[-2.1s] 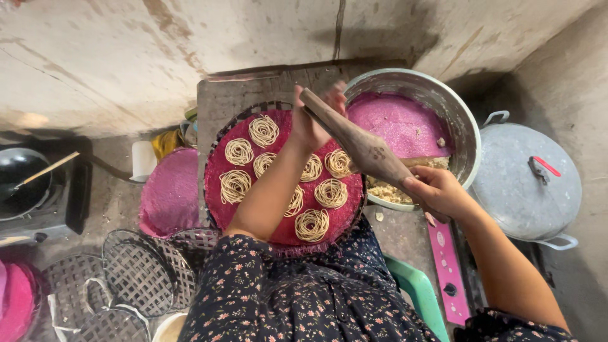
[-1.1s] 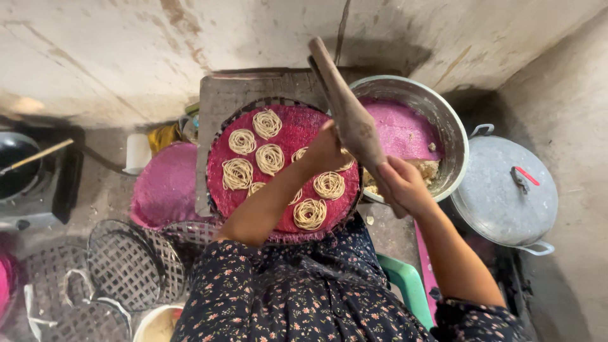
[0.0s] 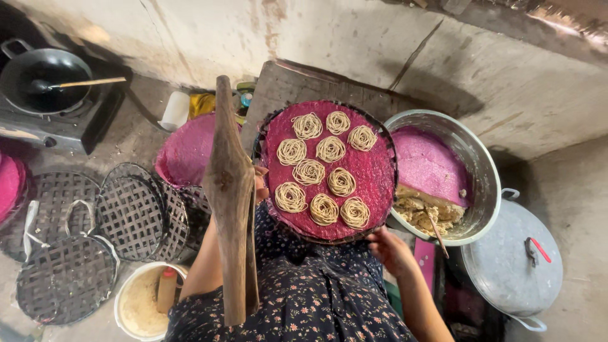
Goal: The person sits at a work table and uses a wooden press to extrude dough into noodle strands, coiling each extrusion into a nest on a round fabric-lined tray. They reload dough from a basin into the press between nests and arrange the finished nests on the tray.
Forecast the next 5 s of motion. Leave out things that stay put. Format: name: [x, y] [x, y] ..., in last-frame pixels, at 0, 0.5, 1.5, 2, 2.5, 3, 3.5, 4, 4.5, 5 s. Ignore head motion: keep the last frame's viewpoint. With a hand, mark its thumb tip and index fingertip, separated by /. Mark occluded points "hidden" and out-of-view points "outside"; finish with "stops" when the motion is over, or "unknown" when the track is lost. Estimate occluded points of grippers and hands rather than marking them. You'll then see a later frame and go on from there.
wooden press half with barrel: [237, 188] [236, 185] [434, 238] [414, 210] [382, 168] [377, 182] [375, 195] [374, 201] [379, 201] [383, 202]
wooden press half with plunger: [229, 179] [229, 176] [463, 268] [529, 256] [458, 195] [429, 203] [422, 209] [419, 215] [421, 215] [424, 217]
wooden-handled dough spatula: [436, 232] [436, 232] [436, 232] [436, 232] [445, 237] [471, 221] [469, 225] [444, 227] [457, 203] [481, 232]
left hand: [260, 167]/[253, 165] [265, 158]/[257, 161] [429, 243]/[420, 236] [408, 219]/[408, 206] [411, 188]/[413, 169] [401, 202]/[406, 180] [393, 214]/[401, 193] [391, 222]/[401, 200] [396, 220]/[405, 199] [400, 222]/[408, 199]
right hand: [384, 226]/[374, 229] [380, 213]/[377, 218] [437, 263]/[450, 250] outside [433, 230]/[445, 211] [485, 241]/[482, 228] [471, 229]/[468, 230] [437, 224]/[443, 228] [446, 206]/[449, 207] [461, 231]/[473, 234]

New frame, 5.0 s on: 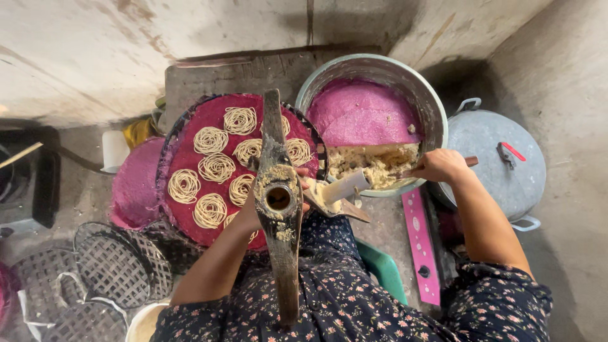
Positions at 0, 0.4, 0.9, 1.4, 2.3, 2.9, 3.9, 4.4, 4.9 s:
wooden press half with barrel: [278, 198] [279, 201] [284, 200] [289, 196] [350, 158] [337, 136] [343, 139] [355, 148] [335, 129]
wooden press half with plunger: [328, 197] [329, 201] [332, 202] [333, 201] [365, 187] [349, 184] [352, 183] [352, 195] [354, 183]
wooden-handled dough spatula: [427, 169] [398, 176] [411, 159] [401, 176] [427, 154] [430, 130] [462, 131] [415, 147] [438, 142]
left hand: [306, 211]/[303, 185] [307, 214]/[306, 191] [310, 213]/[311, 189] [314, 210]/[311, 175] [350, 171]/[348, 155] [337, 149]/[333, 138] [342, 151]/[337, 142] [346, 159]/[343, 153] [337, 144]/[335, 129]
right hand: [409, 176]/[423, 172] [388, 177]/[397, 179] [410, 162]/[412, 166] [385, 180]/[393, 177] [439, 160]/[437, 154] [416, 141]/[414, 129] [427, 140]/[451, 131] [375, 166]/[383, 155] [426, 146]/[439, 133]

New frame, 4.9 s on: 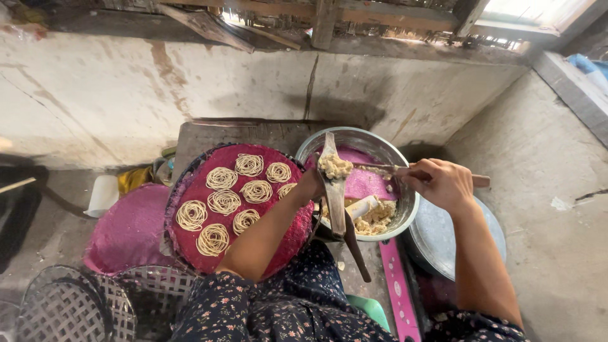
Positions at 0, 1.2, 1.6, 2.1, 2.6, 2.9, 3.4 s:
wooden press half with barrel: [332, 172] [344, 178] [343, 172] [348, 169] [329, 163] [314, 173] [264, 187]
wooden press half with plunger: [346, 219] [357, 221] [353, 218] [352, 217] [343, 206] [331, 215] [328, 215]
wooden-handled dough spatula: [413, 173] [376, 192] [391, 192] [388, 190] [402, 219] [413, 226] [379, 220]
left hand: [333, 184]/[331, 173] [341, 182]/[340, 181] [342, 176]/[340, 178] [346, 179]/[337, 162] [334, 173]/[332, 163] [318, 182]/[318, 174] [280, 200]/[283, 161]
right hand: [405, 177]/[414, 168] [379, 198]/[385, 194] [383, 194]/[392, 192] [383, 194]/[393, 190] [392, 215]/[402, 214] [392, 217]/[401, 211] [355, 219]/[313, 210]

